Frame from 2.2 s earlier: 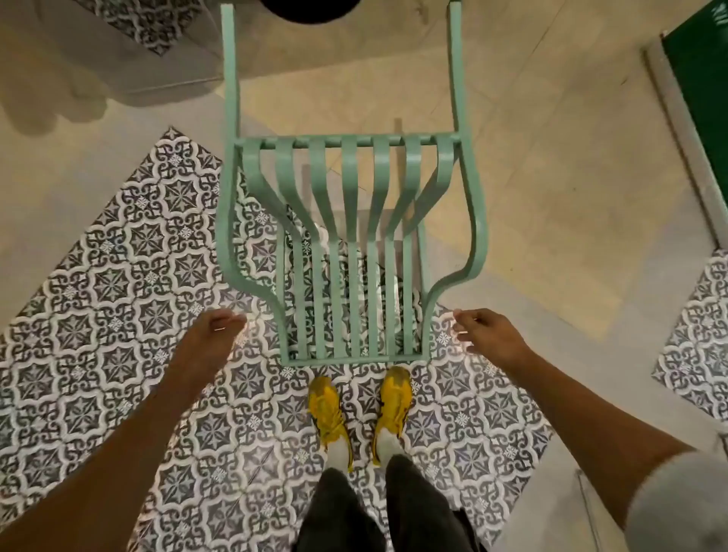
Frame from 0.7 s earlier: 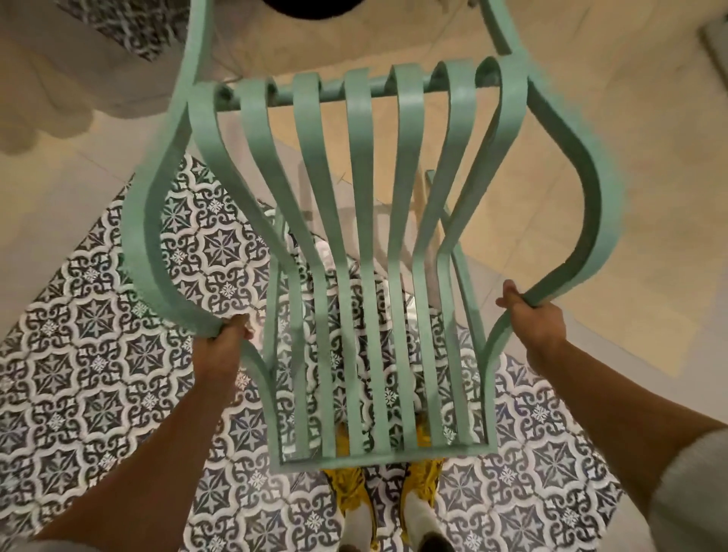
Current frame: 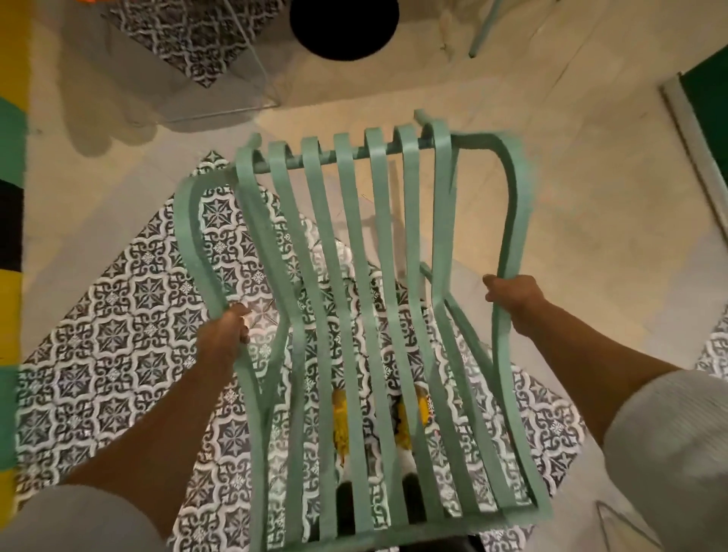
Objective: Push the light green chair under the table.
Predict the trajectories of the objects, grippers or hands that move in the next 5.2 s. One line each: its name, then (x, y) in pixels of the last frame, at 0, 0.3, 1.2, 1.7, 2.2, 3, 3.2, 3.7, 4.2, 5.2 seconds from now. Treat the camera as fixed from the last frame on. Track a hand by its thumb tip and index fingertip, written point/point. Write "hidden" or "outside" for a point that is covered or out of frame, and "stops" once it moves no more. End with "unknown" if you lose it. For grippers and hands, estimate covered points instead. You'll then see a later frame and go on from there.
light green slatted armchair: (364, 296) (360, 296) (349, 262) (350, 300) (352, 326) (337, 389) (337, 405) (339, 388) (345, 316) (366, 154)
left hand: (251, 311)/(249, 322) (240, 302)/(241, 310) (239, 283)/(236, 318) (234, 305)/(225, 337) (236, 334)/(229, 357) (301, 473)/(296, 464) (319, 509)/(296, 460) (342, 491)/(310, 467) (334, 408)/(315, 403) (347, 224)/(303, 266)
right hand: (485, 283)/(495, 286) (481, 282)/(488, 297) (472, 265)/(482, 296) (474, 283)/(489, 312) (478, 311)/(492, 329) (413, 435)/(434, 457) (393, 485)/(427, 478) (402, 474)/(443, 491) (426, 387)/(463, 429) (437, 221)/(457, 250)

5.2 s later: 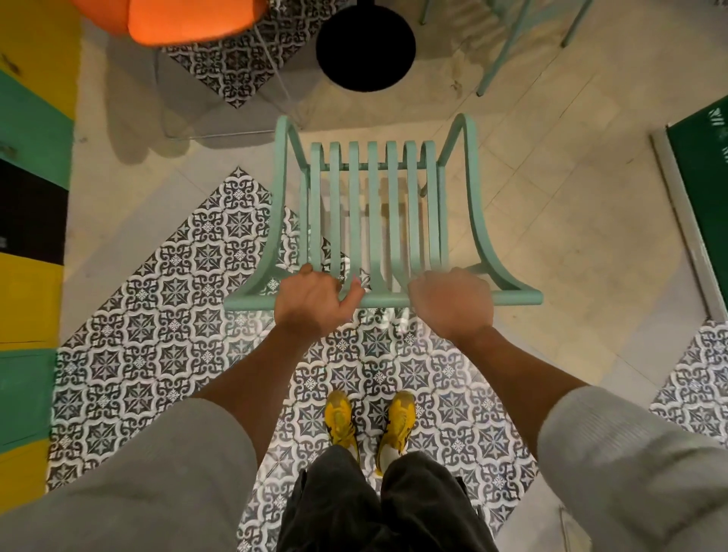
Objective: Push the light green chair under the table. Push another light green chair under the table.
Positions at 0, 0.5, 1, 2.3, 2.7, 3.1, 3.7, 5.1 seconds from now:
light green slatted armchair: (374, 231) (384, 188) (384, 147) (396, 70) (391, 48) (385, 35) (384, 30) (415, 43)
left hand: (357, 276)/(323, 302) (370, 213)/(340, 236) (374, 152)/(350, 175) (395, 31)/(371, 73) (387, 7)/(366, 43) outside/(359, 28) outside/(358, 24) outside
right hand: (423, 278)/(436, 299) (433, 213)/(445, 234) (438, 149)/(451, 174) (445, 39)/(456, 68) (439, 9)/(451, 37) outside/(443, 18) outside/(442, 13) outside

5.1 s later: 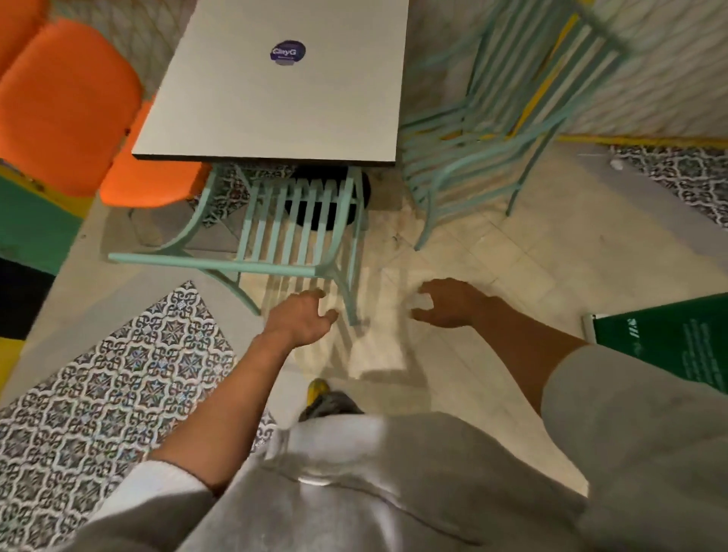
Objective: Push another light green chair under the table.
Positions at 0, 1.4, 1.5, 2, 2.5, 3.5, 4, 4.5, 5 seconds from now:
light green slatted armchair: (495, 131) (495, 131) (495, 131) (495, 131) (483, 112) (480, 113) (479, 101) (470, 95) (472, 88)
left hand: (337, 308)/(322, 291) (541, 74)/(503, 80) (561, 57)/(525, 68) (632, 5)/(599, 27) (616, 41)/(590, 40) (588, 70)/(571, 65) (573, 60)/(557, 55) (549, 63)/(536, 64) (551, 61)/(537, 67)
right hand: (406, 312)/(419, 286) (555, 39)/(542, 25) (562, 26)/(546, 15) outside/(570, 3) (579, 13)/(562, 15) (566, 12)/(556, 21) outside/(554, 8) (545, 2)/(536, 10) (544, 12)/(538, 18)

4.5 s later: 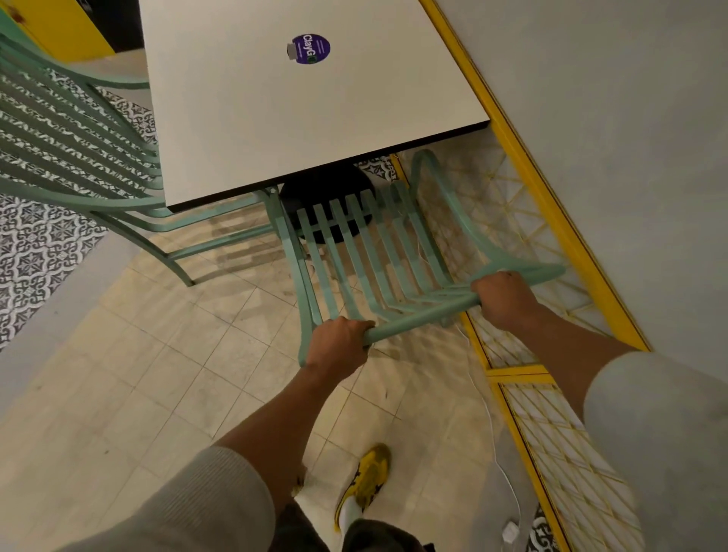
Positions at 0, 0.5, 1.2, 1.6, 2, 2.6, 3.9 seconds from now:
light green slatted armchair: (389, 271) (392, 267) (392, 261) (395, 258) (397, 247) (395, 238) (275, 273)
left hand: (372, 337)/(375, 321) (378, 338)/(375, 325) (381, 336)/(376, 313) (381, 348)/(373, 325) (378, 324)/(372, 305) (376, 312)/(367, 292) (127, 393)/(89, 338)
right hand: (489, 294)/(481, 289) (478, 301)/(475, 298) (453, 310)/(451, 286) (455, 312)/(451, 293) (452, 298)/(452, 284) (448, 289)/(451, 278) (187, 345)/(219, 266)

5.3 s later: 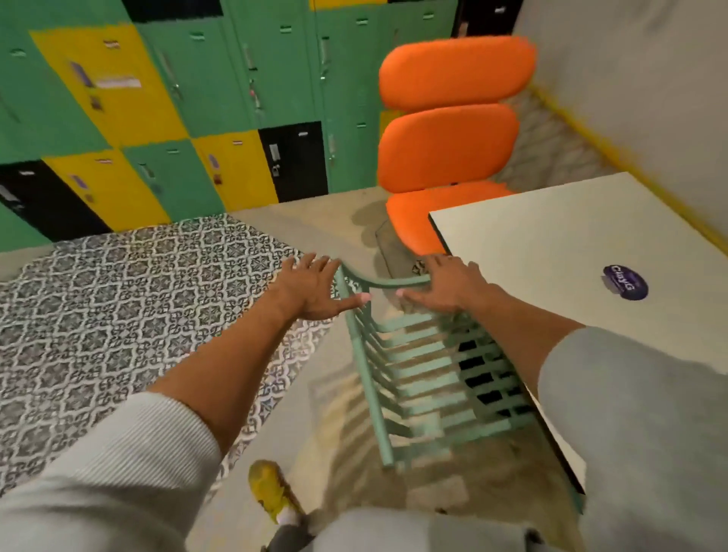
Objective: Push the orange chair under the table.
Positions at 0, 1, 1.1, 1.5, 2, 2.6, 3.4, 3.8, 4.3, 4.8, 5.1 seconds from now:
orange padded chair: (449, 159) (449, 159) (449, 159) (454, 163) (458, 176) (457, 183) (471, 173) (483, 179) (491, 187) (507, 188) (512, 191)
left hand: (368, 296)/(339, 254) (317, 59)/(340, 18) (326, 44)/(349, 2) (363, 25)/outside (417, 20)/outside (455, 44)/(474, 59) (467, 45)/(482, 54) (477, 51)/(494, 56) (494, 50)/(513, 57) (509, 47)/(531, 55) (517, 48)/(540, 59)
right hand: (396, 291)/(426, 257) (347, 58)/(377, 69) (351, 49)/(381, 62) (385, 34)/(409, 46) (403, 49)/(414, 56) (411, 49)/(416, 60) (430, 37)/(438, 56) (441, 46)/(450, 60) (457, 46)/(461, 67) (477, 46)/(472, 66) (485, 45)/(481, 68)

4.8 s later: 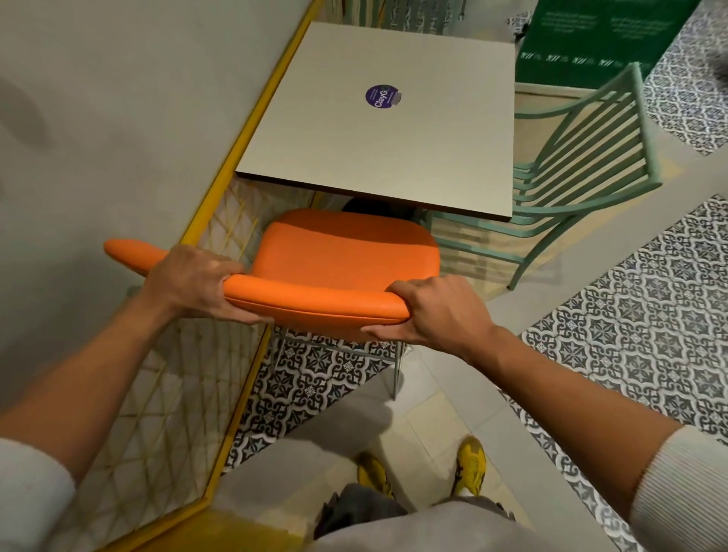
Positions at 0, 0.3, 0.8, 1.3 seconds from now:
left hand: (266, 317)/(237, 282) (257, 302)/(231, 265) (258, 304)/(236, 266) (271, 308)/(243, 267)
right hand: (366, 327)/(398, 301) (354, 310)/(385, 284) (351, 312)/(384, 285) (357, 316)/(385, 294)

